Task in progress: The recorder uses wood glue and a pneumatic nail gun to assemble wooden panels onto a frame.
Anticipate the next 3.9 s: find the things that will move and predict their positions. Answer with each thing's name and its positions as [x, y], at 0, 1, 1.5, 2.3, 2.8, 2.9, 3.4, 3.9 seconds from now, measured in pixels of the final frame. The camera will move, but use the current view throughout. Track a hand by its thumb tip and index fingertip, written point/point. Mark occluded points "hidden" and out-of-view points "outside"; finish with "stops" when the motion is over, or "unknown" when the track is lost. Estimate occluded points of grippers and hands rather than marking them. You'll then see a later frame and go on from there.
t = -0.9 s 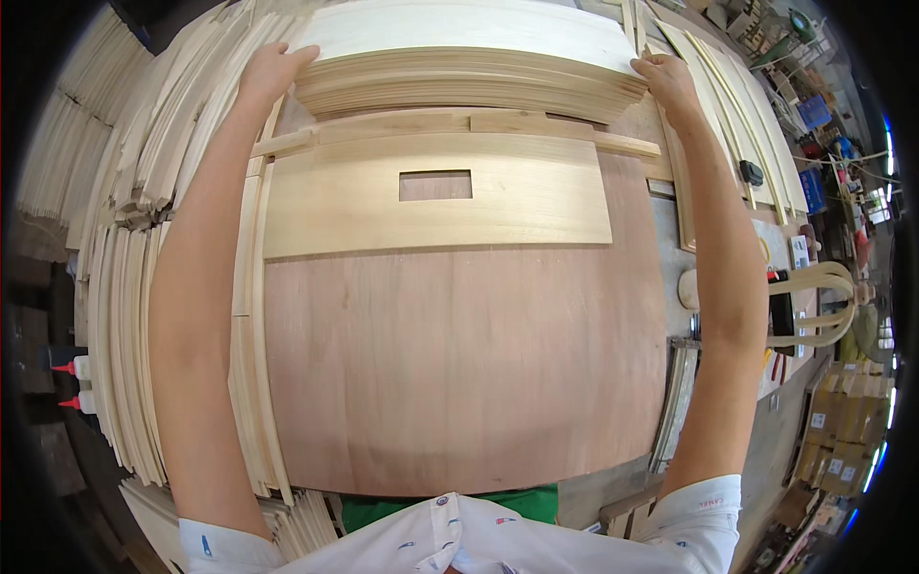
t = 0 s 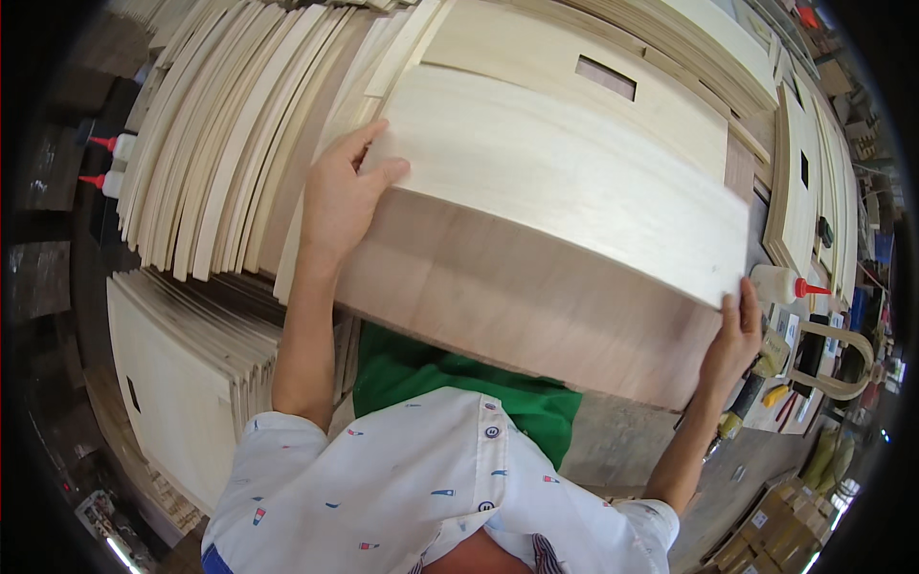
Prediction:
plain pale wooden board: [574, 178] [575, 178] [537, 282] [528, 283] [530, 287] [530, 287] [527, 280] [520, 284]
plain wooden board with yellowish grain: hidden [557, 169] [557, 169] [557, 169] [577, 165] [573, 176] [557, 173] [557, 173]
left hand: [397, 164]/[381, 128] [410, 138]/[405, 110] [366, 303]/[357, 266] [369, 290]/[365, 258] [426, 119]/[409, 85] [421, 121]/[405, 90] [411, 323]/[413, 262] [382, 173]/[386, 153]
right hand: [729, 296]/[745, 280] [707, 273]/[719, 259] [685, 376]/[698, 362] [663, 381]/[677, 366] [698, 275]/[711, 265] [697, 279]/[708, 267] [687, 299]/[706, 277] [686, 291]/[701, 276]

